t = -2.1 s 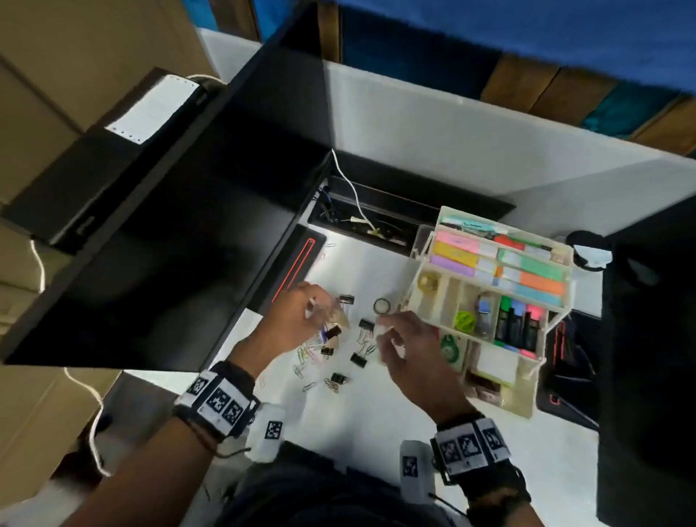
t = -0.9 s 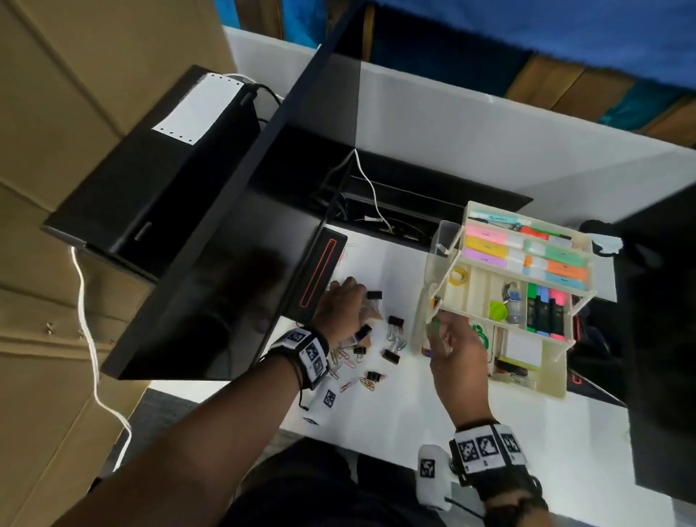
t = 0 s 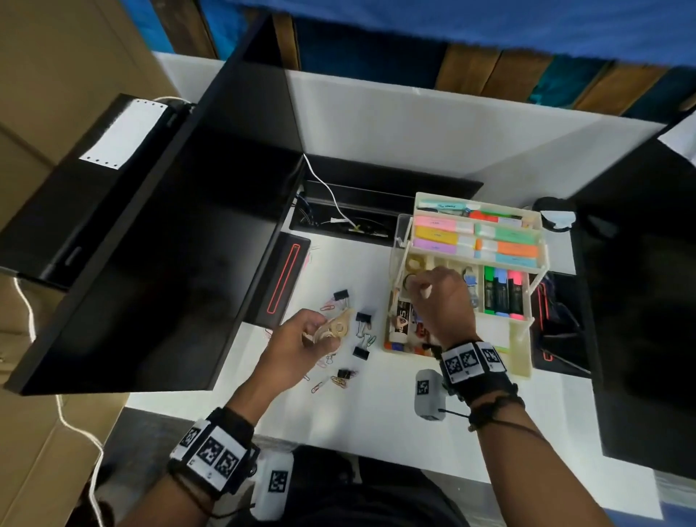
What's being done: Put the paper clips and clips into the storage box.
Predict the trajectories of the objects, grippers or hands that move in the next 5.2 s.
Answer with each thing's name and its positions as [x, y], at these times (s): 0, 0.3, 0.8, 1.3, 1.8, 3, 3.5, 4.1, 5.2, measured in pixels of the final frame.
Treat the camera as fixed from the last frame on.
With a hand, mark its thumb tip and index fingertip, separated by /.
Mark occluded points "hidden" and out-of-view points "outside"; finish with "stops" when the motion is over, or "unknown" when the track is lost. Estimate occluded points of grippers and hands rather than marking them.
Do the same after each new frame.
pale green tape roll: [411, 284] [413, 269] stops
pink tape roll: hidden [276, 347] [276, 347] [276, 347] [276, 347] [276, 347] [275, 347] hidden [416, 286]
beige correction tape dispenser: [336, 325] [355, 332] [409, 339] [449, 348] [471, 332] hidden [452, 325] stops
small blue staple box: [314, 335] [314, 335] [314, 335] [314, 335] [314, 335] [314, 335] [314, 335] [309, 332] [484, 317]
left hand: [338, 341]/[328, 326] [358, 344]/[339, 336] [409, 348]/[397, 337] [449, 336]/[452, 330] [453, 357]/[443, 337] [355, 341]/[364, 331] [274, 358]/[278, 344] [291, 355]/[293, 349] [407, 295]/[420, 291]
right hand: [416, 283]/[412, 288] [429, 285]/[414, 276] [503, 344]/[493, 336] [468, 359]/[466, 350] [484, 326]/[488, 338] [420, 330]/[420, 331] [319, 386]/[318, 370] [300, 337]/[307, 318] [465, 328]/[484, 310]

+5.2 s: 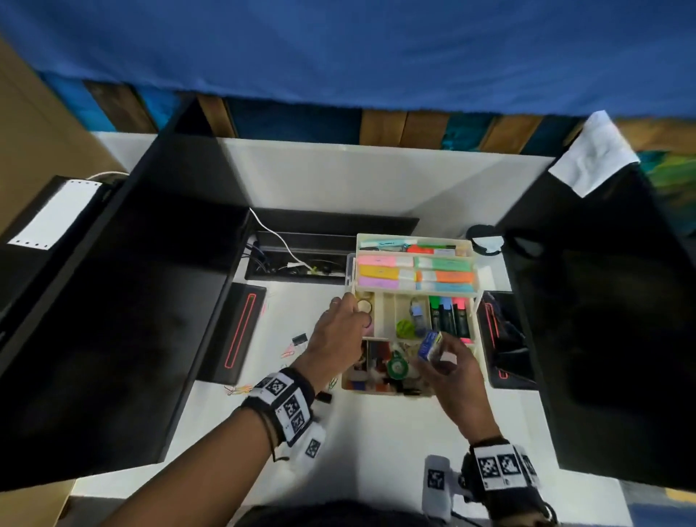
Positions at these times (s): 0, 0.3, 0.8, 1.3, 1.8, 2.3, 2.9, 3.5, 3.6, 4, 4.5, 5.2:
small blue staple box: [431, 346] [427, 331] [396, 319] [402, 307] stops
black binder clip: [299, 339] [299, 339] [299, 339] [299, 339] [299, 339] [299, 339] [299, 339] [299, 339] [299, 339] [299, 339] [299, 339] [309, 350]
black binder clip: [323, 360] [323, 360] [323, 360] [323, 360] [323, 360] hidden hidden hidden hidden hidden hidden [411, 389]
left hand: [357, 333]/[369, 328] [359, 329]/[368, 326] [400, 319]/[389, 310] [401, 310]/[397, 309] [402, 309]/[406, 316] [368, 330]/[371, 335] [262, 420]/[266, 409] [282, 395]/[299, 385] [284, 393]/[301, 383] [287, 382]/[289, 387] [286, 377]/[286, 375] [294, 354]/[306, 348]
right hand: [412, 359]/[428, 339] [414, 348]/[432, 317] [395, 343]/[411, 306] [412, 344]/[414, 323] [425, 327]/[421, 328] [423, 338]/[420, 328] [311, 401]/[307, 377] [316, 380]/[311, 372] [320, 382]/[312, 371] [313, 384]/[308, 371] [313, 394]/[307, 391] [421, 392]/[420, 386]

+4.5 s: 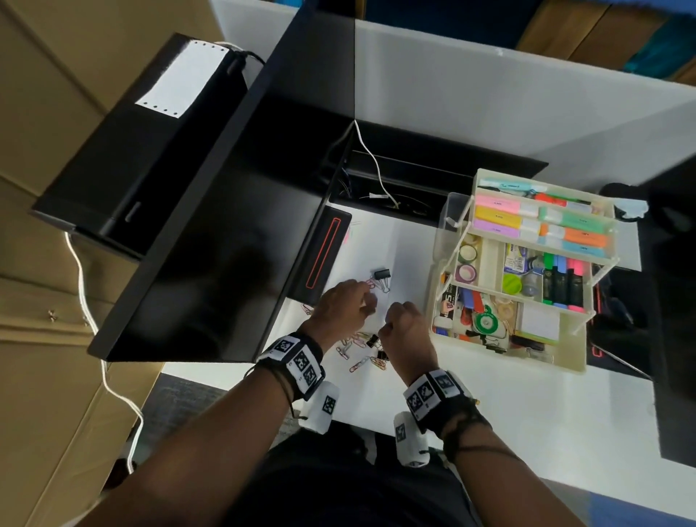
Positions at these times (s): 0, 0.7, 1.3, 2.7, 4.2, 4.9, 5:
black binder clip: [382, 275] [390, 286] [455, 305] hidden hidden hidden hidden
black binder clip: hidden [410, 343] hidden [407, 352] [424, 362] [512, 342] [504, 344]
small black binder clip: [372, 340] [372, 340] [372, 340] [372, 340] [386, 333] [501, 330] [504, 334]
left hand: [370, 309]/[371, 307] [376, 288]/[389, 284] [454, 309]/[461, 304] [344, 321]/[361, 319] [386, 341]/[385, 330] [494, 341]/[489, 333] [495, 344]/[492, 337]
right hand: [394, 331]/[390, 326] [518, 351]/[517, 346] [509, 332]/[514, 334] [413, 373]/[403, 353] [418, 371]/[428, 365] [497, 351]/[503, 346] [499, 353]/[501, 354]

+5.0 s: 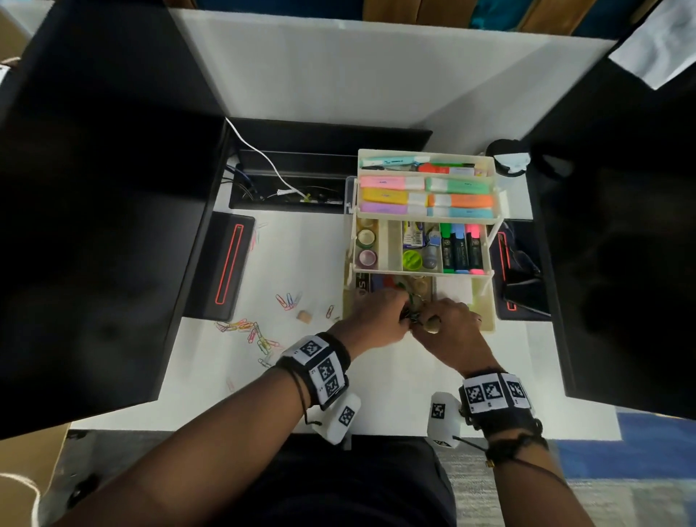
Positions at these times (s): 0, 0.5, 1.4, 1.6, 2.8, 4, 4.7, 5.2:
small black binder clip: [406, 313] [417, 321] hidden hidden hidden hidden hidden hidden
small black binder clip: hidden hidden [306, 351] [307, 350] [360, 325] hidden hidden hidden
small tan eraser: [304, 316] [304, 316] [304, 316] [304, 316] hidden [305, 314] [300, 330] [355, 294]
left hand: [408, 322]/[404, 315] [419, 335]/[428, 307] [253, 370]/[268, 361] [265, 368]/[274, 355] [353, 346]/[360, 324] [258, 364]/[266, 355] [291, 344]/[296, 339] [338, 301]/[347, 294]
right hand: [414, 330]/[417, 330] [427, 332]/[428, 326] [308, 359]/[303, 356] [313, 357]/[312, 360] [369, 329]/[364, 327] [305, 329]/[296, 320] [302, 334]/[299, 334] [310, 354]/[312, 342]

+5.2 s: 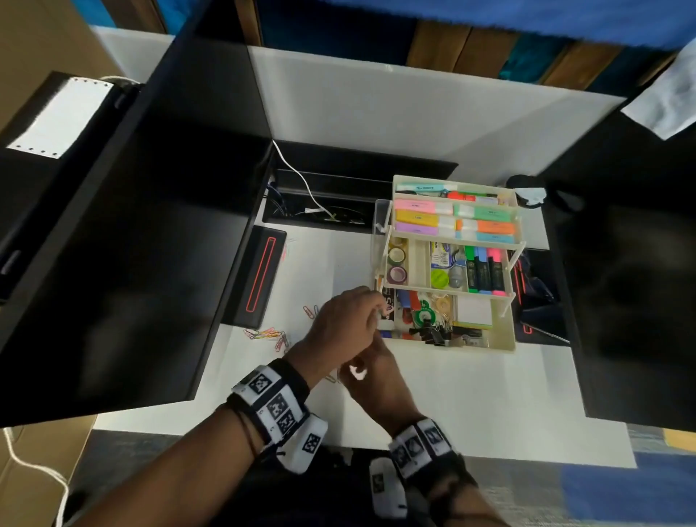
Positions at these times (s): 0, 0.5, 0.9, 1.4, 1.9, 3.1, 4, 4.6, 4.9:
bunch of colored paper clips: [270, 337] [270, 337] [270, 337] [270, 337] [270, 337] [270, 337] [270, 337] [287, 353] [291, 354]
left hand: [373, 312]/[381, 307] [389, 316]/[391, 310] [391, 316]/[388, 313] [369, 332]/[366, 325] [406, 321]/[399, 323] [378, 335]/[382, 331] [356, 339]/[363, 333] [275, 362]/[280, 341] [283, 367]/[276, 333]
right hand: [341, 364]/[343, 352] [427, 330]/[421, 332] [408, 321]/[412, 327] [403, 322]/[406, 330] [438, 329]/[433, 326] [399, 328]/[432, 317] [409, 323]/[417, 329] [399, 313]/[393, 318] [312, 322]/[313, 303]

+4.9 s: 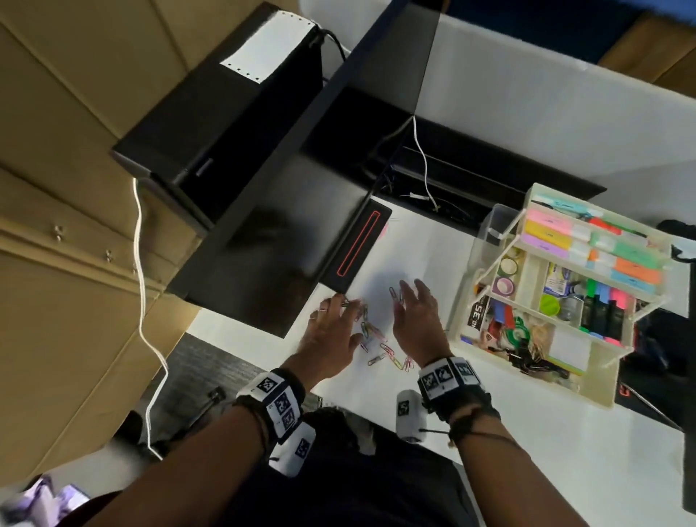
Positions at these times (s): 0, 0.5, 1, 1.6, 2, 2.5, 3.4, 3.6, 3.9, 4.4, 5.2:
bunch of colored paper clips: [365, 328] [377, 325] [388, 319] [461, 286] [520, 286] [533, 296] [527, 290] stops
small bunch of colored paper clips: [391, 356] [391, 356] [391, 356] [391, 356] hidden hidden [397, 347] [396, 338] [392, 339] [395, 345] [391, 330]
left hand: [360, 337]/[362, 304] [367, 333]/[374, 319] [383, 318]/[379, 315] [475, 295]/[483, 291] [535, 292]/[542, 288] [535, 294]/[550, 287] [377, 355]/[384, 342] [392, 348]/[390, 335] [394, 346]/[384, 333] [366, 336]/[367, 333] [358, 349]/[362, 344]
right hand: [399, 305]/[403, 287] [381, 351]/[379, 320] [399, 352]/[396, 341] [551, 297]/[537, 301] [542, 301]/[542, 294] [559, 308]/[551, 307] [409, 339]/[417, 323] [408, 347]/[429, 318] [403, 353]/[406, 324] [399, 304]/[412, 287] [372, 256]/[388, 235]

